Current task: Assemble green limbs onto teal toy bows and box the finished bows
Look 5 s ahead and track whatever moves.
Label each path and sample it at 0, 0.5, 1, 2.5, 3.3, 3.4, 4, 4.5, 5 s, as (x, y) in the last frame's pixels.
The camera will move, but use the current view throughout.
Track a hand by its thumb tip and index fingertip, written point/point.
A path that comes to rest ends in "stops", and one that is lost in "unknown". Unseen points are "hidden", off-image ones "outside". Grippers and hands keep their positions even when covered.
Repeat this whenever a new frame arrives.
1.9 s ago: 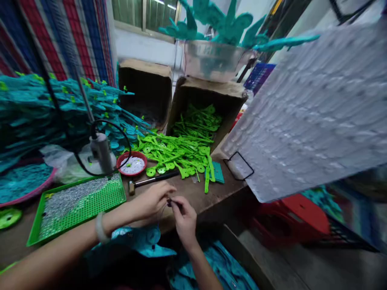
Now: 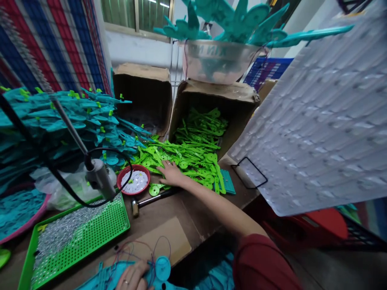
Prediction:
teal toy bow body: hidden hidden (111, 269) (96, 268) (96, 268) (96, 268) (90, 279) outside outside
green plastic bow limb: hidden hidden (186, 148) outside (106, 289) (106, 275) (98, 265) outside outside
right hand: (160, 179)/(156, 168) (173, 151)/(172, 149) (195, 141)/(192, 146) (197, 284)/outside (158, 243)/(155, 241) (157, 247)/(158, 245) (127, 286)/(120, 257) outside outside

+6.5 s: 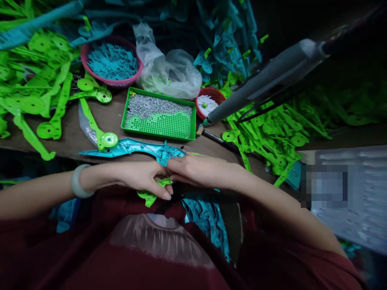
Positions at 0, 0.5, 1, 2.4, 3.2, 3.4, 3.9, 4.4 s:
green plastic bow limb: (154, 190) (151, 190) (150, 195) (151, 197) (177, 169) (175, 169) (178, 129) (177, 118)
left hand: (169, 197)/(170, 192) (164, 200)/(162, 197) (170, 202)/(157, 203) (174, 189)/(163, 197) (179, 176)/(169, 188) (167, 174)/(167, 172) (164, 142)/(165, 134) (160, 126)/(165, 113)
right hand: (170, 177)/(173, 177) (172, 186)/(171, 185) (173, 192)/(169, 190) (174, 183)/(174, 185) (194, 168)/(191, 170) (196, 163)/(191, 166) (202, 144)/(204, 143) (203, 149)/(205, 143)

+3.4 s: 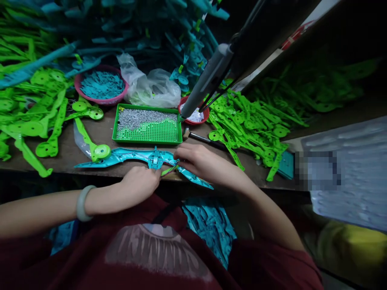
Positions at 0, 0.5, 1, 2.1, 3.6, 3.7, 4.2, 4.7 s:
green plastic bow limb: (166, 172) (161, 133) (158, 124) (149, 116) (154, 126) (154, 127) (151, 115) (159, 143)
left hand: (158, 176)/(159, 175) (150, 146)/(151, 140) (144, 132)/(148, 121) (142, 130)/(147, 117) (140, 136)/(146, 125) (137, 135)/(143, 122) (145, 135)/(150, 125) (158, 158)/(168, 148)
right hand: (180, 161)/(177, 165) (182, 143)/(183, 142) (179, 145)/(182, 141) (169, 147)/(164, 142) (182, 135)/(182, 136) (184, 140)/(180, 139) (169, 140)/(168, 122) (173, 131)/(169, 137)

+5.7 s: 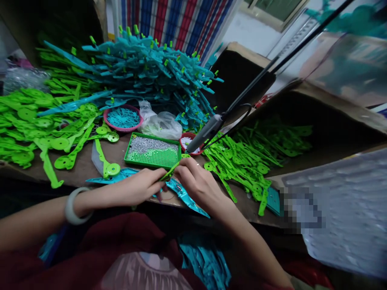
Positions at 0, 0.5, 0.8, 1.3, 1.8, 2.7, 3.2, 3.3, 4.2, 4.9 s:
left hand: (167, 183)/(167, 187) (161, 187)/(164, 188) (159, 190)/(162, 190) (161, 188)/(162, 190) unknown
right hand: (178, 175)/(175, 175) (171, 174)/(172, 175) (173, 177)/(170, 177) (175, 179)/(172, 176) (176, 182)/(169, 177) (175, 182)/(171, 177) (176, 181)/(172, 177) stops

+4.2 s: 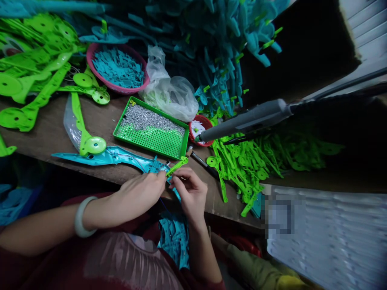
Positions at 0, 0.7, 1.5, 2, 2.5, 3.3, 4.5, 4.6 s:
green plastic bow limb: (169, 172) (168, 172) (169, 174) (173, 177) (186, 183) (248, 194) (245, 189) (250, 194)
left hand: (153, 182)/(156, 184) (152, 181)/(157, 181) (155, 185)/(158, 186) (161, 187)/(162, 189) (175, 189)/(174, 189) (213, 209)/(214, 198) (196, 191)/(204, 172) (211, 198)/(216, 174)
right hand: (175, 177)/(174, 177) (174, 176)/(172, 175) (174, 180)/(168, 172) (179, 179)/(177, 177) (192, 183)/(190, 174) (277, 195)/(265, 192) (273, 199)/(263, 192) (275, 205)/(267, 199)

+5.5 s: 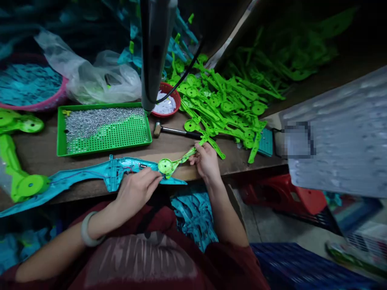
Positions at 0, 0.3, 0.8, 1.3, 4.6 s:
teal toy bow body: (108, 170) (108, 170) (108, 170) (108, 170) (99, 172)
green plastic bow limb: (183, 159) (182, 159) (185, 156) (174, 157) (164, 168)
left hand: (159, 178)/(159, 178) (158, 174)/(158, 176) (164, 173)/(165, 174) (150, 177)/(153, 178) (142, 162)/(145, 165)
right hand: (194, 143)/(196, 144) (195, 143)/(200, 139) (183, 167)/(177, 166) (173, 171)/(168, 169) (177, 134)/(169, 134)

